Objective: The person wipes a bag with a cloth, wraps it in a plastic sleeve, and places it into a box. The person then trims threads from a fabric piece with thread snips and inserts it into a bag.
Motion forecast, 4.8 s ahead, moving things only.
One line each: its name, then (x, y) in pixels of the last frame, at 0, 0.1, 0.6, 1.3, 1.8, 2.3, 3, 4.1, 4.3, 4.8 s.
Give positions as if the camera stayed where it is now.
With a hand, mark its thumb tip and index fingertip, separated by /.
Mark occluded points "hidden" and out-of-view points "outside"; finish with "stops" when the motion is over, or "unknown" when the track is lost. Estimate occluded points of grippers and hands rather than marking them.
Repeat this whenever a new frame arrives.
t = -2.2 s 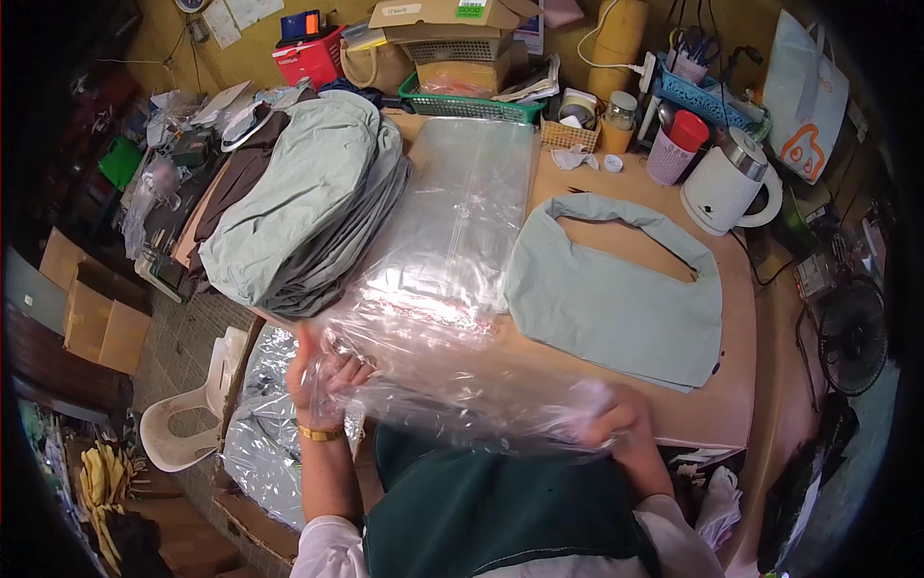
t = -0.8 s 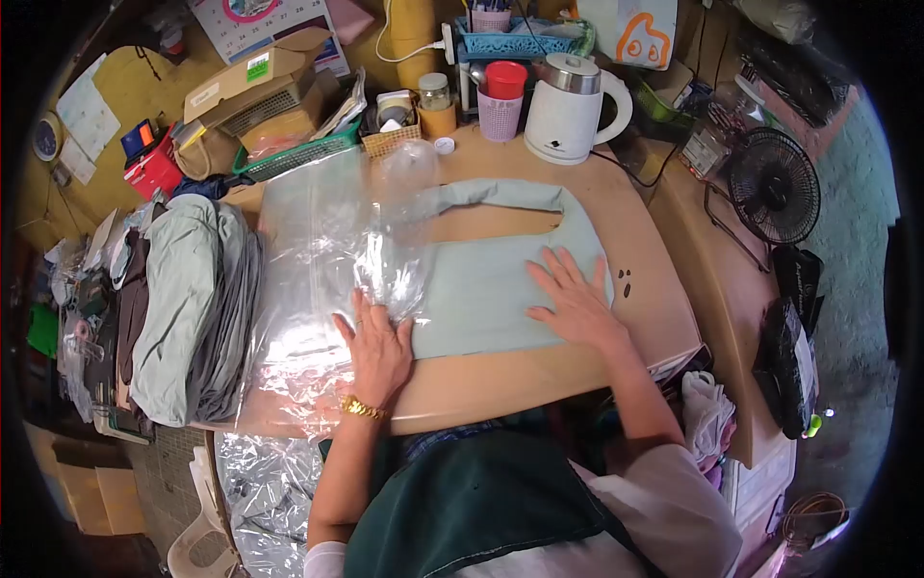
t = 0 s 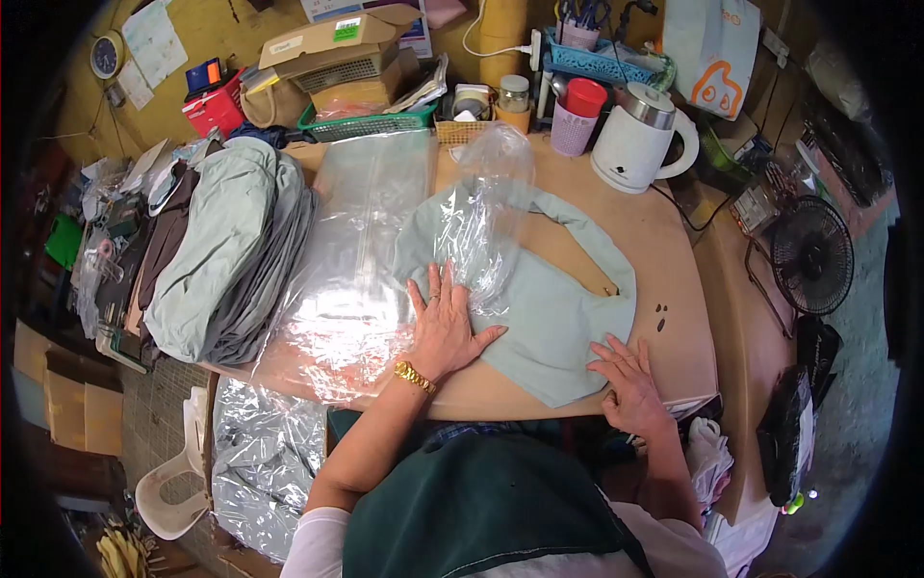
pale green shoulder bag: (527, 311) (527, 313) (535, 341) (457, 307) (450, 301) (424, 274) (472, 230) (488, 311) (566, 274) (562, 268)
clear plastic sleeve: (484, 224) (482, 226) (558, 229) (273, 287) (306, 265) (339, 236) (441, 269) (523, 322) (572, 287) (568, 282)
left hand: (501, 329)/(458, 286) (502, 334)/(457, 288) (511, 414)/(509, 341) (229, 372)/(226, 351) (267, 331)/(295, 259) (318, 358)/(390, 283) (513, 459)/(543, 361) (669, 350)/(661, 342) (517, 297)/(502, 262) (515, 399)/(518, 358)
right hand: (614, 393)/(596, 370) (615, 391)/(596, 370) (540, 305)/(528, 302) (438, 284)/(432, 272) (518, 267)/(510, 260) (422, 230)/(408, 224) (449, 205)/(438, 182) (437, 338)/(408, 288) (493, 303)/(493, 257) (458, 270)/(460, 233)

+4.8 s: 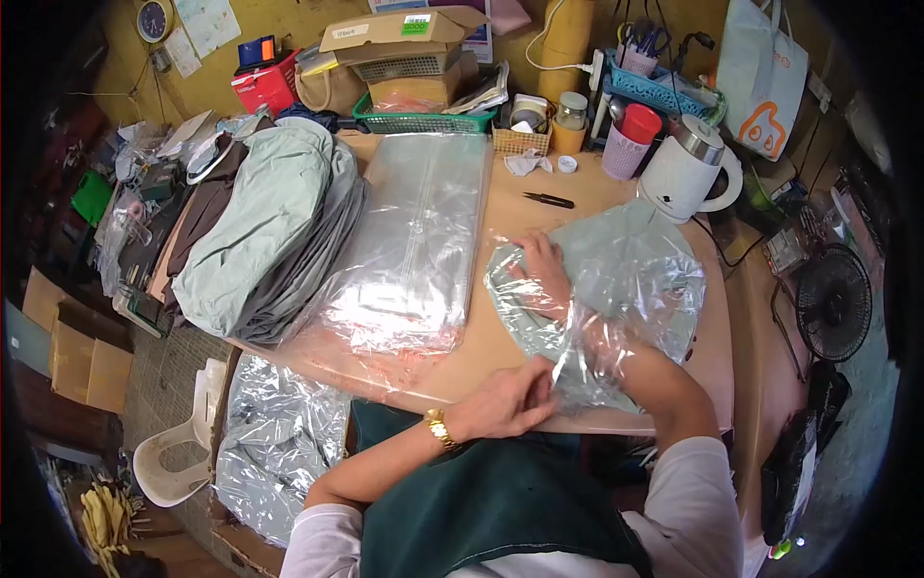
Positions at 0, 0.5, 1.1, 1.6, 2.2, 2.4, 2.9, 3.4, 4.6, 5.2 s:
pale green shoulder bag: (606, 289) (600, 285) (532, 335) (521, 327) (426, 223) (403, 294) (413, 333) (445, 314) (454, 315) (395, 197)
clear plastic sleeve: (614, 303) (622, 301) (551, 328) (543, 326) (513, 213) (487, 287) (511, 323) (507, 309) (499, 305) (471, 156)
left hand: (553, 410)/(561, 372) (568, 393)/(574, 380) (462, 386)/(435, 334) (461, 385)/(458, 361) (349, 256)/(353, 243) (361, 372)/(355, 353) (325, 404)/(307, 375) (385, 212)/(372, 213) (392, 237)/(384, 209) (361, 320)/(343, 296)
right hand: (506, 278)/(512, 243) (512, 310)/(510, 263) (484, 297)/(483, 246) (566, 306)/(533, 315) (684, 241)/(679, 242) (651, 317)/(647, 313) (744, 325)/(751, 315) (573, 224)/(610, 205) (607, 218)/(610, 205) outside

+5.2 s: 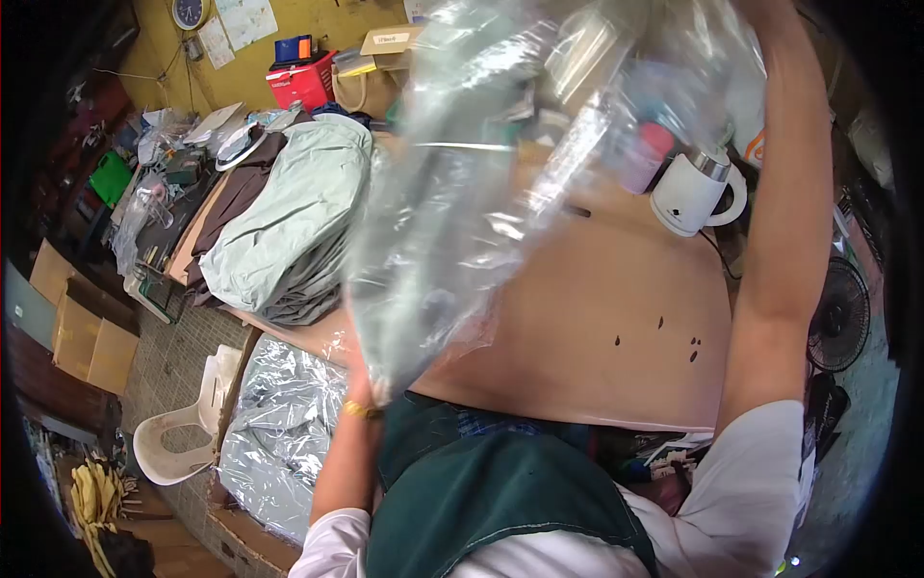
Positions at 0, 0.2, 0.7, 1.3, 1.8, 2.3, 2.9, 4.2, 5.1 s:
pale green shoulder bag: (440, 188) (414, 306) (427, 330) (421, 324) (420, 326) (437, 318) (436, 317) (452, 333) (431, 315)
clear plastic sleeve: (505, 159) (485, 291) (492, 308) (471, 298) (473, 285) (490, 272) (491, 275) (479, 333) (466, 318)
left hand: (398, 299)/(381, 277) (326, 365)/(301, 324) (445, 234)/(445, 226) (326, 261)/(304, 237) (278, 249)/(272, 218) (317, 164)/(286, 154) (207, 179)/(220, 180) (545, 264)/(536, 175) (495, 294)/(508, 281)
right hand: (621, 25)/(612, 18) (617, 224)/(615, 214) (597, 259)/(601, 266) (668, 283)/(666, 277) (700, 260)/(698, 237) (743, 192)/(725, 203) (747, 215)/(723, 222) (524, 251)/(531, 235) (522, 248)/(510, 238)

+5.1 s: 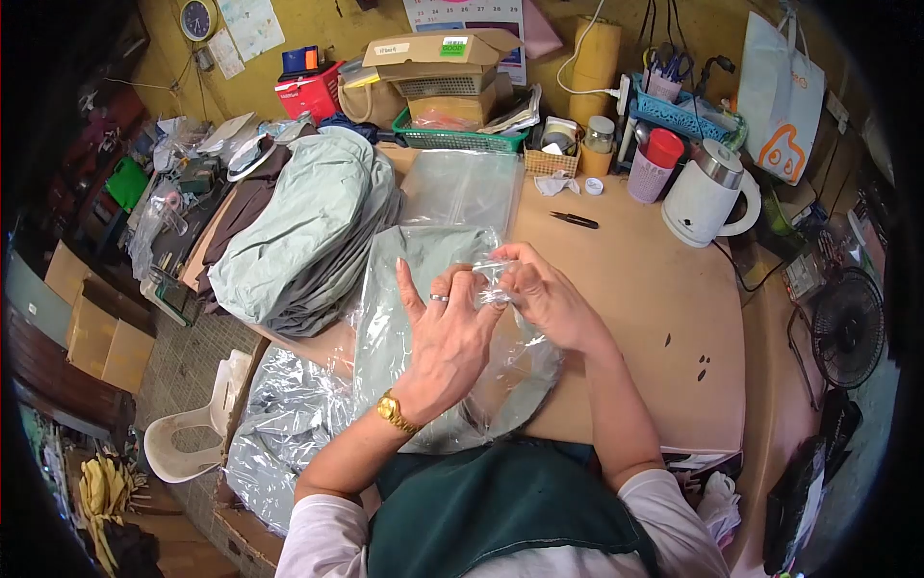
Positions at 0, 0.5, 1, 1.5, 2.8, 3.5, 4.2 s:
pale green shoulder bag: (426, 332) (417, 336) (414, 334) (415, 327) (410, 324) stops
clear plastic sleeve: (462, 335) (460, 339) (460, 337) (459, 332) (445, 328) (444, 328) (454, 327)
left hand: (483, 316)/(497, 303) (482, 316)/(490, 301) (499, 321)/(503, 318) (480, 343)/(474, 342) (501, 331)/(499, 321) (492, 343)/(497, 322) (491, 338)/(482, 331)
right hand: (508, 270)/(502, 257) (520, 289)/(506, 265) (529, 273)/(484, 259) (539, 286)/(543, 267) (517, 334)/(524, 329) (518, 333)/(524, 333) (540, 307)/(533, 315)

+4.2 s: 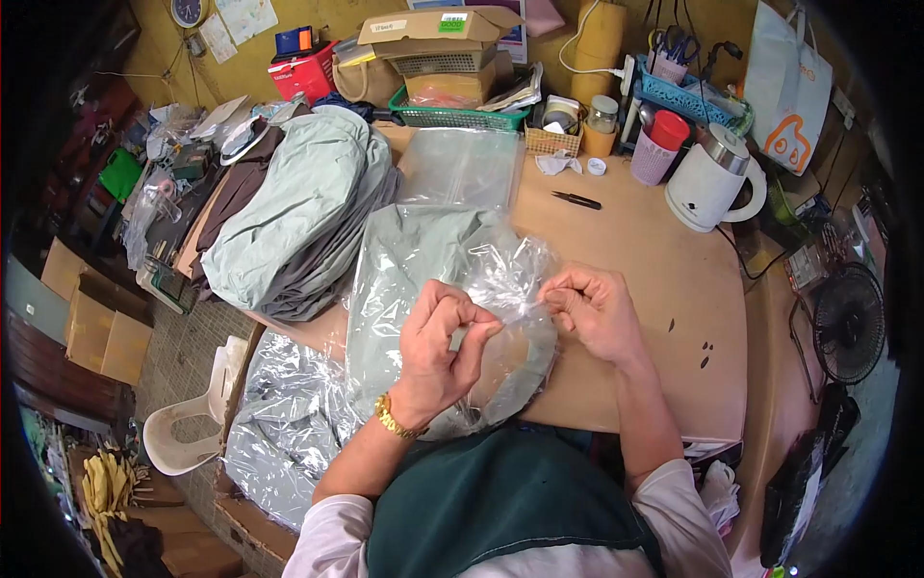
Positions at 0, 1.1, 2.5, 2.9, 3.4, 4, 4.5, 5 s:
pale green shoulder bag: (407, 306) (604, 304) (591, 320) (587, 305) (568, 303) (212, 363) (270, 493) (267, 482)
clear plastic sleeve: (455, 311) (519, 301) (484, 319) (488, 312) (480, 322) (234, 345) (281, 455) (280, 450)
left hand: (494, 323)/(485, 316) (360, 269)/(373, 266) (305, 326)/(299, 315) (306, 239)/(308, 248) (363, 297)/(362, 301) (267, 395)/(284, 377) (268, 500)/(273, 507) (247, 486)/(221, 492)
right hand: (544, 290)/(537, 298) (613, 255)/(618, 219) (569, 242)/(573, 225) (568, 275)/(580, 243) (563, 266)/(577, 225) (84, 342)/(73, 318) (255, 367)/(229, 351) (318, 451)/(298, 431)

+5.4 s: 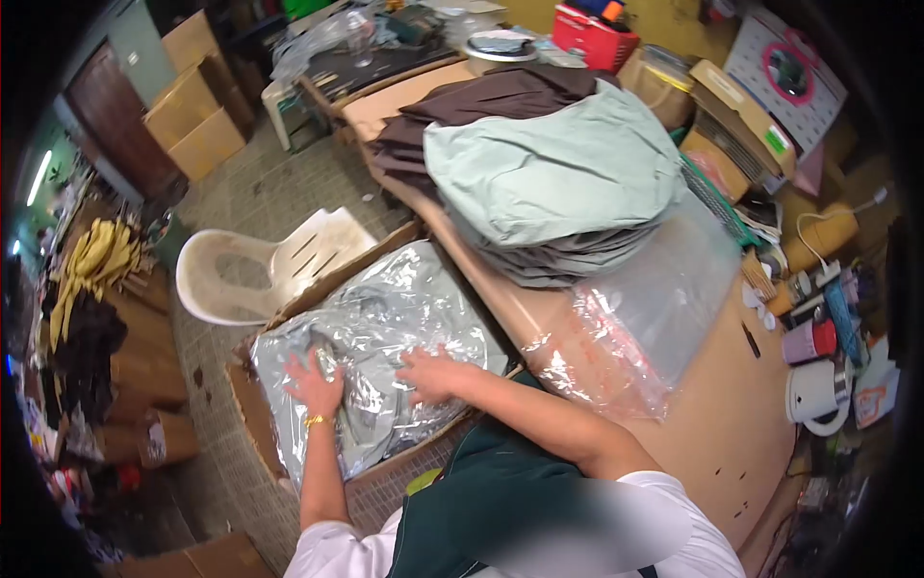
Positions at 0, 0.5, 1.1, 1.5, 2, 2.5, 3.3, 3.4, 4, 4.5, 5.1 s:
pale green shoulder bag: (332, 397) (408, 402) stops
clear plastic sleeve: (368, 368) (423, 386) stops
pale green bag with brown lining: (541, 156) (556, 144) (632, 246) (641, 373) (639, 412) (645, 425) (650, 410) (653, 407) (660, 414) stops
black thread snips: hidden (748, 329) (743, 381) (737, 416) (693, 378) (705, 386) hidden hidden hidden hidden hidden
left hand: (338, 368)/(307, 350) (529, 250)/(542, 208) (722, 409)/(739, 381) (635, 485)/(652, 443) (612, 358)/(616, 321) (618, 319)/(601, 301) (610, 310)/(595, 320) (574, 284)/(553, 282) (636, 296)/(613, 257) (604, 268)/(600, 266) (670, 327)/(666, 331)
right hand: (410, 403)/(396, 372) (749, 329)/(761, 318) (792, 340)/(793, 325) (738, 418)/(736, 406) (701, 380)/(706, 374) (708, 388)/(712, 385) (685, 335)/(687, 339) (696, 335)/(698, 338) (711, 351)/(712, 353) (720, 346)/(721, 349) (706, 348)/(712, 338)

